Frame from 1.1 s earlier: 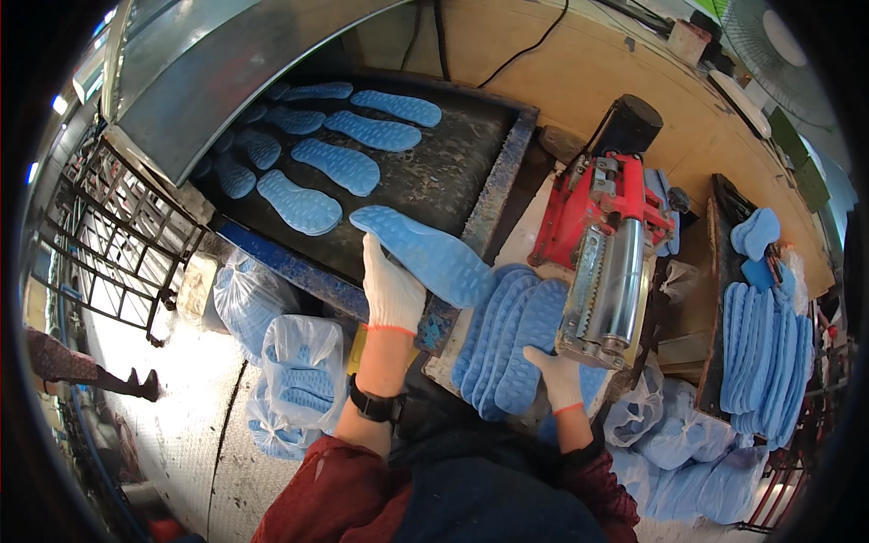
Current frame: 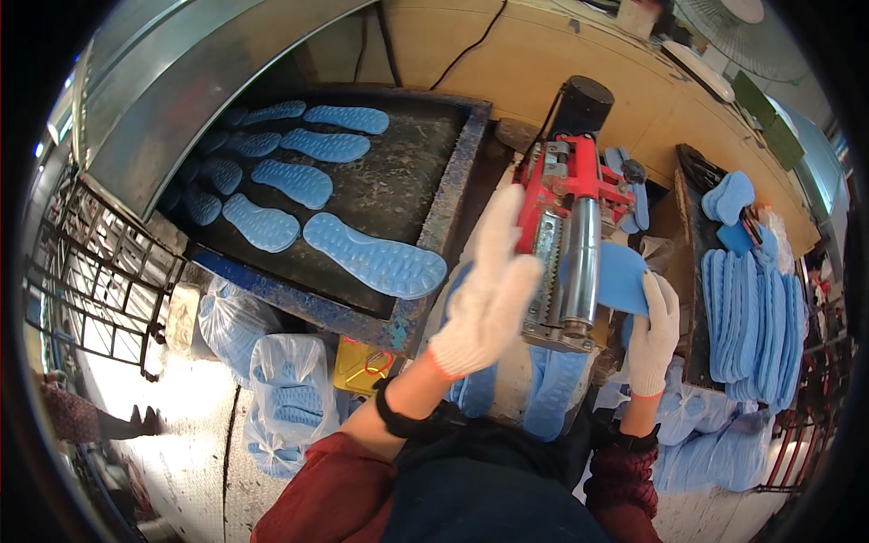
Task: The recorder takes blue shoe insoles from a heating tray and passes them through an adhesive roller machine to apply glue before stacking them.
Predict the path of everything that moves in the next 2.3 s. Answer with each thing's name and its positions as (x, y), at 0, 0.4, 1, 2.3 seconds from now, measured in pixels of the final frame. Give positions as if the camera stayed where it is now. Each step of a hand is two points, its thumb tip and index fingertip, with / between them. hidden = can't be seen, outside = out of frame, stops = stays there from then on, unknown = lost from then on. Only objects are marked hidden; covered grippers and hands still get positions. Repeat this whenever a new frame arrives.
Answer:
blue shoe insole: (618, 278) (558, 271) (475, 323) (398, 199)
blue shoe insole: (554, 384) (554, 384) hidden (636, 272)
left hand: (521, 265)/(502, 193) (539, 267)/(532, 215) (416, 256)/(464, 257) (384, 254)/(392, 225)
right hand: (644, 308)/(647, 276) (621, 321)/(641, 294) (569, 349)/(578, 336) (645, 304)/(647, 278)

